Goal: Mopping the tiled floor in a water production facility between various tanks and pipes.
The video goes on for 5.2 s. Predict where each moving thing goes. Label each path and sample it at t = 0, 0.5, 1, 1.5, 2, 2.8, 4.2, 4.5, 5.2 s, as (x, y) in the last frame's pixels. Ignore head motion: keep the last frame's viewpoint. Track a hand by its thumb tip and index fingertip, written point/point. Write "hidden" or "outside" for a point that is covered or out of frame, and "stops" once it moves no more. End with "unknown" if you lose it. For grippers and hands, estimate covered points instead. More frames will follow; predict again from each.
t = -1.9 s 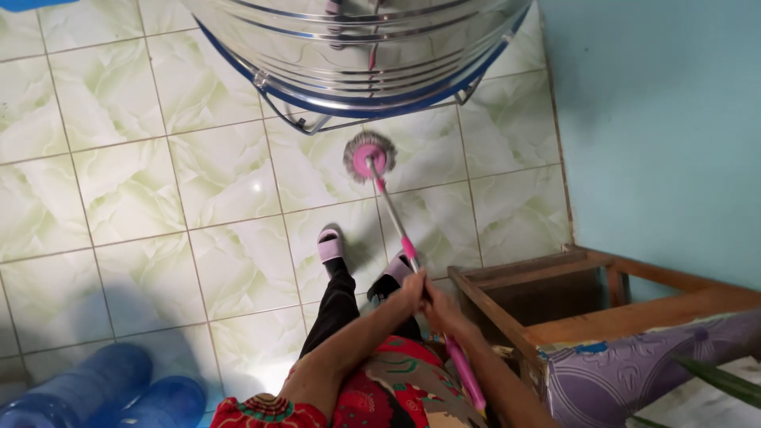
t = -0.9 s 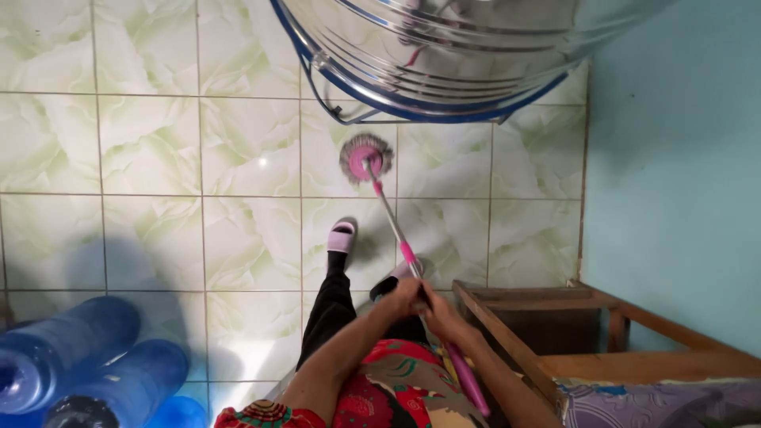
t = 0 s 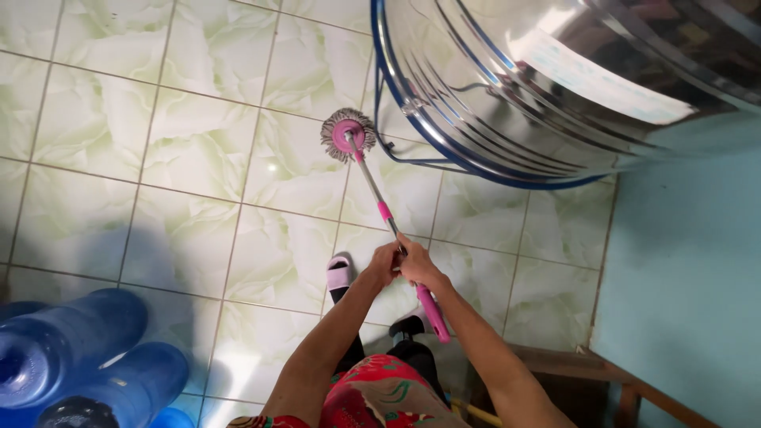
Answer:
pink spin mop: (377, 195) (344, 180) (325, 124) (279, 28) outside outside outside outside outside
left hand: (398, 240)/(404, 250) (373, 234)/(377, 238) (356, 185)/(368, 193) (288, 101)/(298, 102) (275, 7)/(282, 11) outside outside outside outside
right hand: (404, 262)/(398, 232) (370, 276)/(376, 254) (332, 203)/(338, 188) (276, 102)/(278, 96) (263, 1)/(267, 12) outside outside outside outside

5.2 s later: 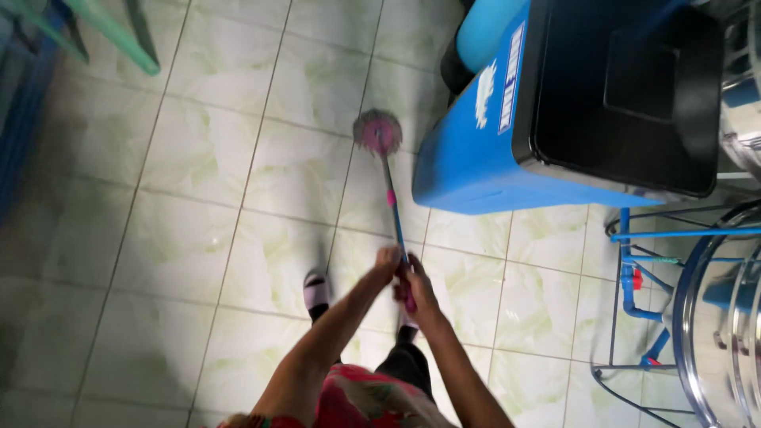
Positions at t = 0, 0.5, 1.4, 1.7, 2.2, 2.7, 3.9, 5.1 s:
pink spin mop: (389, 185) (377, 221) (385, 96) (327, 117) (335, 42) (355, 5) outside outside
left hand: (410, 295)/(405, 283) (390, 299)/(388, 310) (380, 167)/(381, 177) (321, 204)/(326, 212) (328, 111)/(329, 123) (349, 88)/(357, 99) outside outside
right hand: (406, 269)/(410, 253) (386, 311)/(381, 297) (372, 150)/(365, 150) (308, 189)/(310, 182) (322, 107)/(324, 102) (344, 50)/(330, 50) outside outside

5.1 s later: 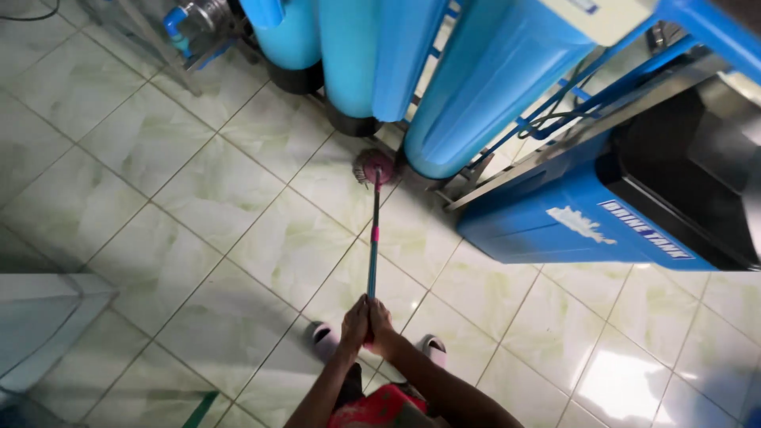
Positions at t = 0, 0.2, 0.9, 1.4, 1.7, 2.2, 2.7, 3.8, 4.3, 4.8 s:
pink spin mop: (376, 222) (362, 241) (357, 191) (329, 250) (342, 219) (332, 250) (352, 220) (375, 249) (390, 230) (355, 226)
left hand: (364, 303)/(364, 295) (346, 336)/(346, 328) (337, 271)/(341, 264) (282, 347)/(290, 336) (302, 296)/(307, 299) (280, 337)/(289, 331) (305, 294)/(314, 293) (316, 328)/(328, 323) (337, 300)/(343, 296) (313, 315)/(319, 315)
right hand: (374, 299)/(364, 305) (355, 330)/(345, 337) (345, 263)/(333, 276) (296, 338)/(274, 341) (316, 295)/(302, 309) (293, 331)/(271, 334) (318, 291)/(298, 297) (334, 322)/(313, 336) (353, 299)/(330, 304) (331, 315)/(314, 325)

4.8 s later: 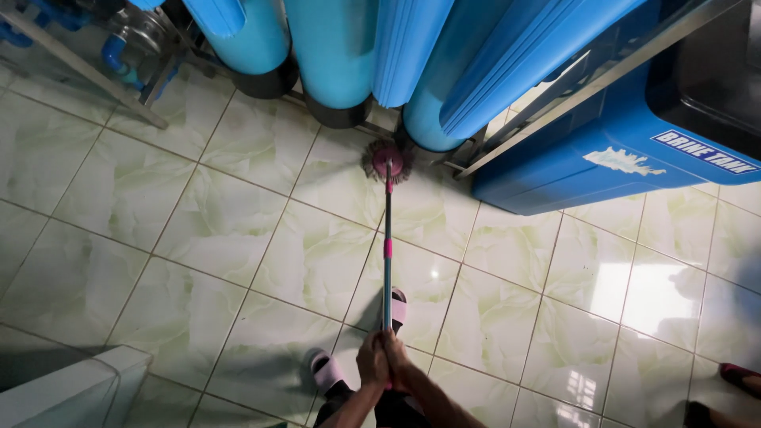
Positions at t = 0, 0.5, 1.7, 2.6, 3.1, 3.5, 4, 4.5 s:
pink spin mop: (388, 231) (360, 240) (336, 215) (286, 168) (223, 121) (222, 142) (253, 232) (243, 225)
left hand: (378, 336)/(383, 333) (366, 354)/(369, 347) (382, 291)/(393, 295) (353, 230)/(361, 224) (284, 190)/(292, 192) (292, 203)/(301, 199) (339, 245)/(353, 243) (326, 234)/(342, 239)
right hand: (390, 326)/(375, 341) (380, 337)/(367, 352) (386, 284)/(395, 307) (357, 226)/(351, 221) (277, 183)/(273, 180) (284, 196)/(283, 191) (343, 249)/(335, 245) (328, 240)/(320, 237)

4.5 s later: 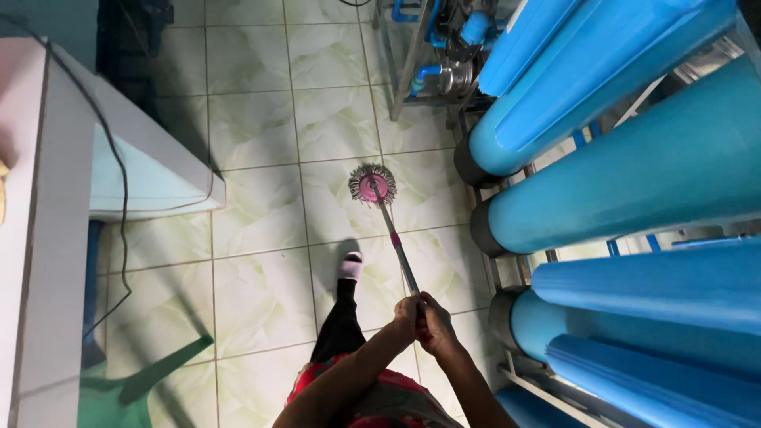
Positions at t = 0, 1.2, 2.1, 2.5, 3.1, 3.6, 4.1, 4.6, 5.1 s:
pink spin mop: (391, 231) (394, 193) (428, 124) (417, 137) (379, 213) (362, 158) (352, 91) (355, 51) (347, 3)
left hand: (414, 291)/(419, 305) (406, 256)/(406, 252) (426, 174)/(430, 187) (417, 199)/(422, 208) (413, 288)/(425, 296) (388, 216)/(399, 222) (379, 135)/(384, 143) (379, 102)/(381, 107) (369, 55)/(365, 65)
right hand: (420, 300)/(417, 291) (411, 260)/(409, 252) (429, 177)/(426, 171) (421, 193)/(419, 189) (420, 284)/(413, 276) (389, 207)/(386, 202) (377, 139)/(374, 139) (374, 86)/(371, 84) (363, 34)/(361, 34)

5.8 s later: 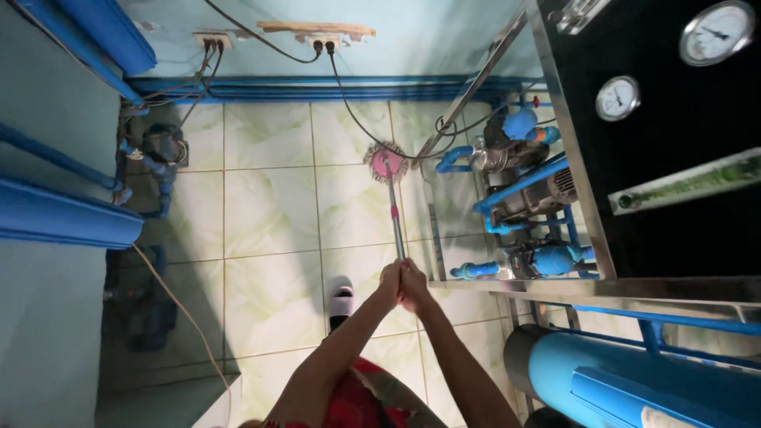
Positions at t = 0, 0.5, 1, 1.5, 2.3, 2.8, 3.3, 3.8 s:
pink spin mop: (392, 202) (362, 280) (337, 265) (262, 184) (267, 324) (208, 307) (269, 368) (236, 374)
left hand: (400, 255)/(399, 271) (410, 325)/(420, 331) (399, 315)/(416, 317) (306, 228)/(312, 231) (341, 360)/(355, 351) (291, 354)/(310, 342) (359, 364)/(383, 359) (326, 356)/(347, 346)
right hand: (401, 264)/(396, 263) (423, 343)/(413, 348) (398, 326)/(391, 316) (305, 230)/(300, 225) (349, 372)/(344, 356) (277, 326)/(271, 327) (362, 397)/(344, 385) (335, 396)/(313, 389)

